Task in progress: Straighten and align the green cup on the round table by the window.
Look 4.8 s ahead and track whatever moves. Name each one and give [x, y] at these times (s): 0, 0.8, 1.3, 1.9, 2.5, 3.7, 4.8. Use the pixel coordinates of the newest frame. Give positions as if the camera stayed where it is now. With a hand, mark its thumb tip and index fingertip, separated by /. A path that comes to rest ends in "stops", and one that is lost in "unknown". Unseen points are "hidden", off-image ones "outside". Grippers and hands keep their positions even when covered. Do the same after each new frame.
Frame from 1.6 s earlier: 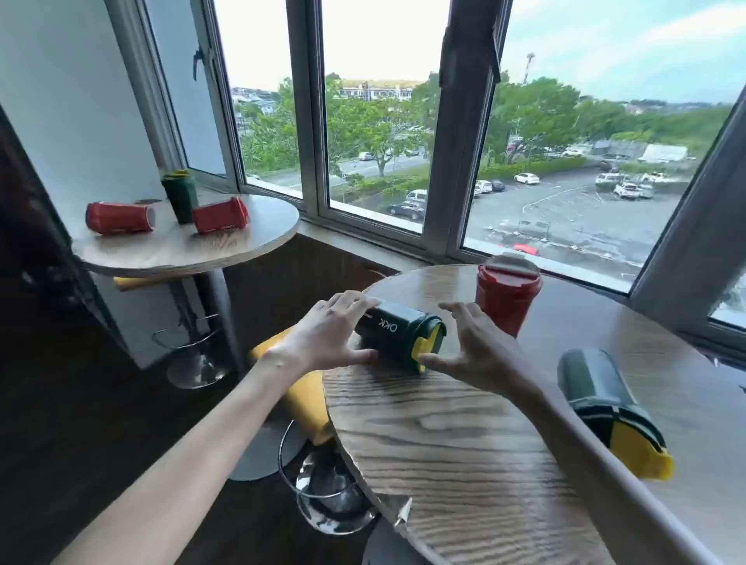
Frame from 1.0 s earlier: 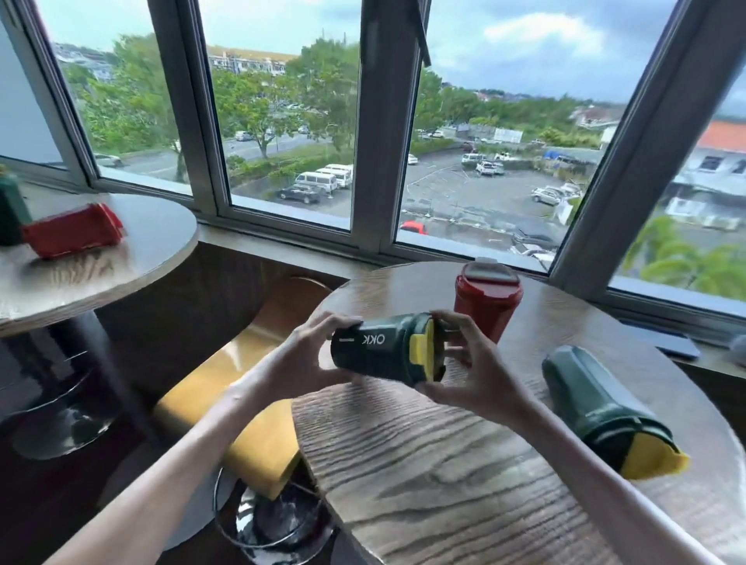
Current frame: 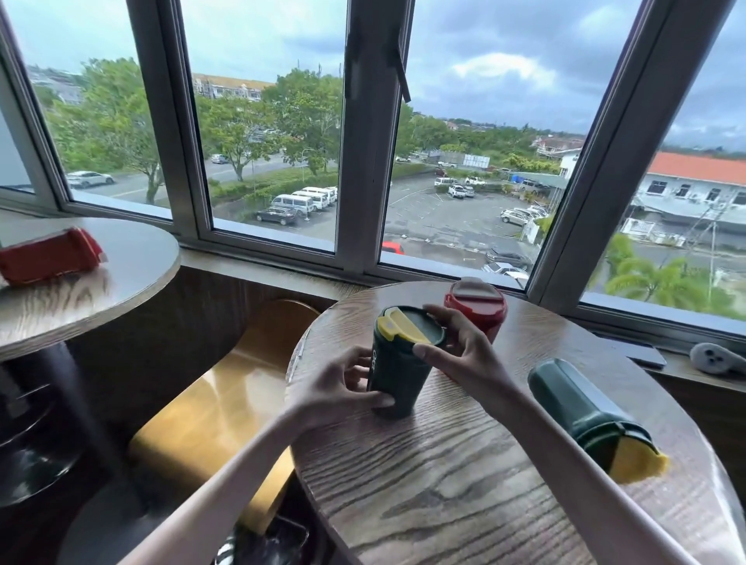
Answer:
green cup with yellow lid flap: [402, 361] [394, 362] [394, 362] [394, 362] [394, 362] [395, 361] [440, 364]
green cup with yellow lid flap: [591, 417] [591, 417] [600, 403] [611, 385] [582, 389] [583, 387] [511, 361]
left hand: [391, 402]/[383, 357] [562, 465]/[547, 406] unknown
right hand: [411, 352]/[421, 308] [666, 433]/[637, 390] unknown

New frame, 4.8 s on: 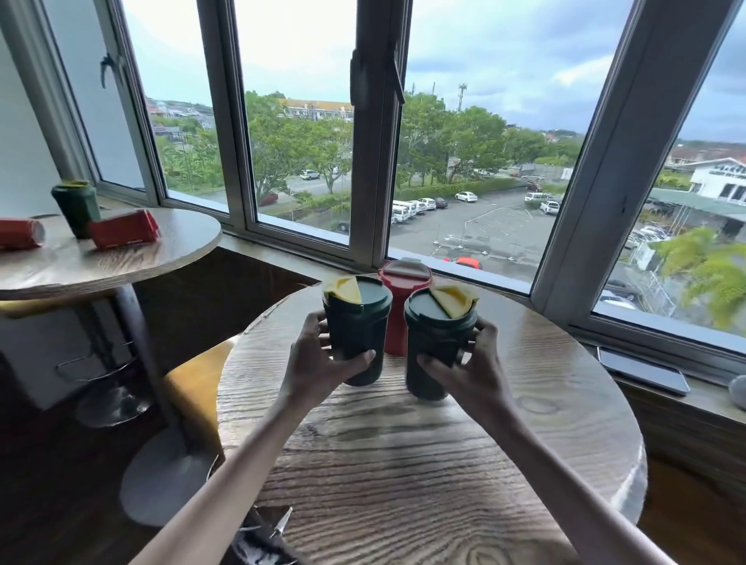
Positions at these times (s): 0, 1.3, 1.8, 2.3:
left hand: [373, 357]/[338, 316] [375, 376]/[341, 326] [374, 371]/[341, 322] [371, 370]/[342, 318]
right hand: [421, 359]/[459, 319] [417, 381]/[453, 329] [418, 377]/[455, 328] [419, 384]/[451, 333]

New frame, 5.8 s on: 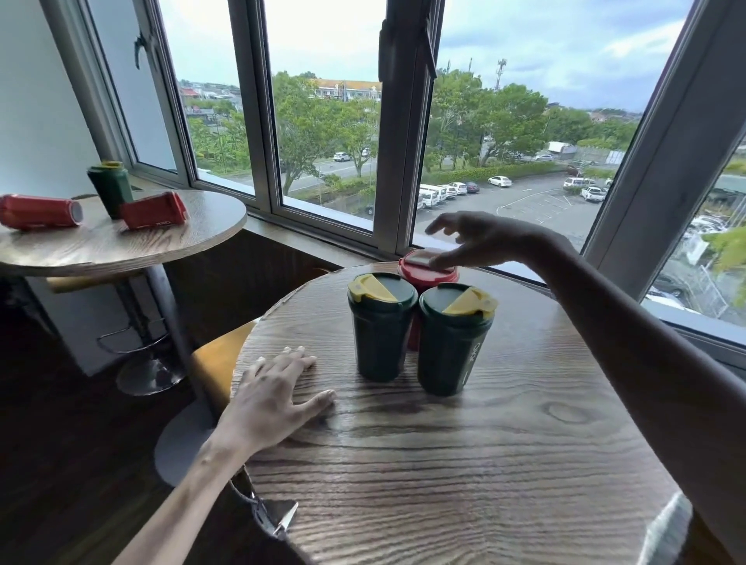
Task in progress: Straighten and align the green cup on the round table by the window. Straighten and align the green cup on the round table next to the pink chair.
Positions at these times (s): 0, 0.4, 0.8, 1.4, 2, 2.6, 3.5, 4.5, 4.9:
left hand: [335, 391]/[314, 350] [323, 400]/[309, 383] outside unknown
right hand: [431, 266]/[429, 236] [469, 369]/[469, 351] outside/[252, 506] unknown

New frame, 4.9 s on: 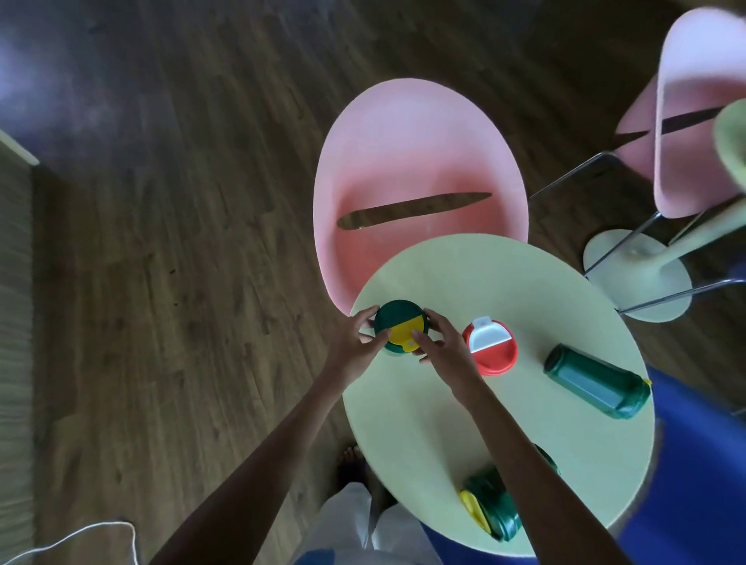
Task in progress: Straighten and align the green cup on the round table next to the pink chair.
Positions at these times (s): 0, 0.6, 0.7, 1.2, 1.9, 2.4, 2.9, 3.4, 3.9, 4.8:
green cup with yellow lid flap: [505, 495] [505, 495] [505, 495] [517, 493] [508, 493] [537, 452] [516, 459] [510, 464] [518, 472] [518, 472]
left hand: [388, 329]/[376, 305] [381, 341]/[371, 322] [389, 357]/[384, 340] [529, 531]/[492, 458] [501, 531]/[476, 462] [551, 474]/[505, 410] [521, 499]/[497, 429] [510, 512]/[498, 435] [526, 483]/[502, 429] [568, 376]/[593, 354]
right hand: [415, 331]/[423, 308] [424, 356]/[426, 337] [440, 378]/[434, 363] [562, 512]/[531, 447] [546, 525]/[523, 469] [561, 500]/[548, 446] [534, 511]/[526, 455] [510, 502]/[509, 454] [548, 486]/[538, 454] [620, 427]/[634, 373]

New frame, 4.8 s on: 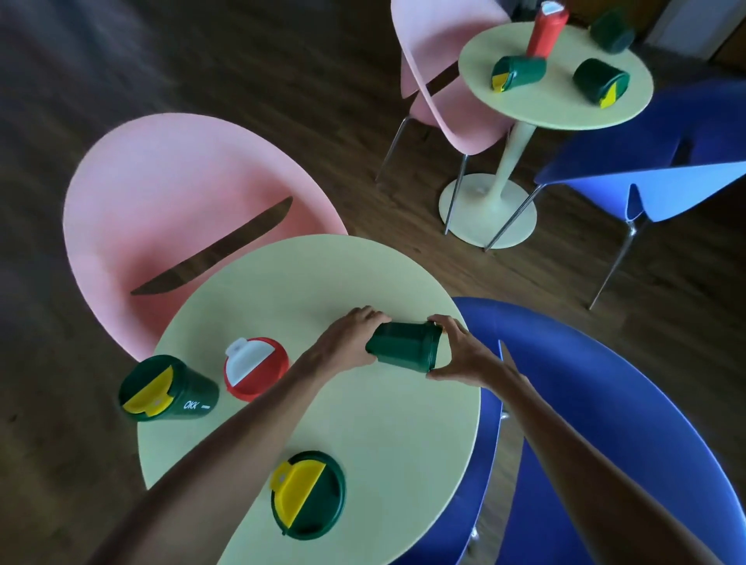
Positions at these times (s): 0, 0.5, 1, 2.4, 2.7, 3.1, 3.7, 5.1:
green cup with yellow lid flap: [167, 389] [167, 389] [167, 389] [167, 389] [169, 389] [184, 389] [184, 405] [236, 437]
green cup with yellow lid flap: [308, 494] [308, 494] [308, 494] [308, 494] [301, 494] [304, 480] [315, 471] [309, 449]
green cup with yellow lid flap: [406, 346] [419, 308] [415, 339] [413, 350] stops
left hand: [370, 352]/[387, 319] [401, 353]/[394, 309] [406, 380]/[397, 343] [173, 452]/[172, 425] [180, 416]/[133, 371] [170, 423]/[164, 356] [166, 452]/[178, 361] [226, 490]/[222, 406]
right hand: [429, 379]/[428, 320] [439, 329]/[449, 271] [427, 369]/[428, 311] [300, 520]/[321, 448] [278, 550]/[297, 443] [269, 521]/[318, 441] [289, 519]/[339, 429] [269, 487]/[330, 425]

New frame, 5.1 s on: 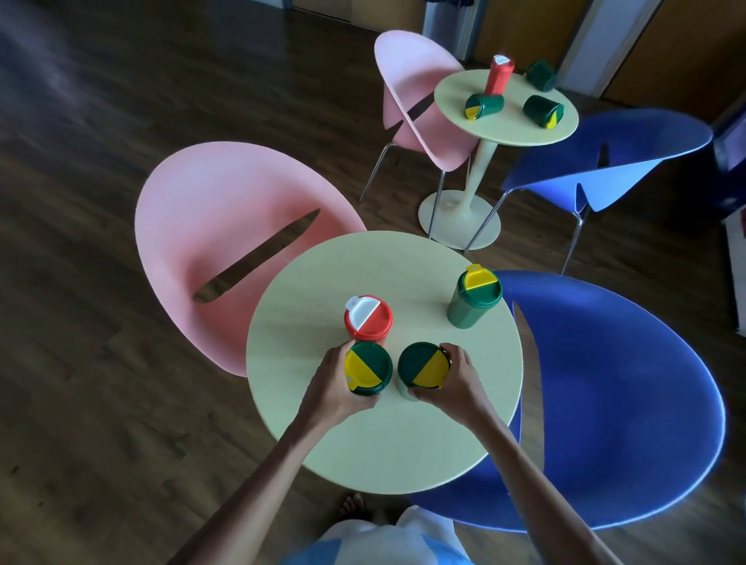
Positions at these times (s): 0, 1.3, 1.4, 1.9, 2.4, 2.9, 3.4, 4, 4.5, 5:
green cup with yellow lid flap: [474, 297] [474, 297] [474, 297] [469, 296] [439, 314] [413, 317] stops
left hand: [382, 396]/[360, 341] [381, 378]/[349, 336] [373, 355]/[343, 322] [385, 331]/[361, 291] [385, 330]/[361, 290] [385, 330]/[360, 290] [385, 329]/[360, 291] [382, 334]/[362, 290] stops
right hand: [410, 391]/[440, 345] [418, 373]/[454, 339] [436, 349]/[468, 325] [474, 316]/[471, 260] [440, 327]/[441, 280] [398, 322]/[424, 289] [408, 331]/[415, 287] [408, 338]/[409, 292] stops

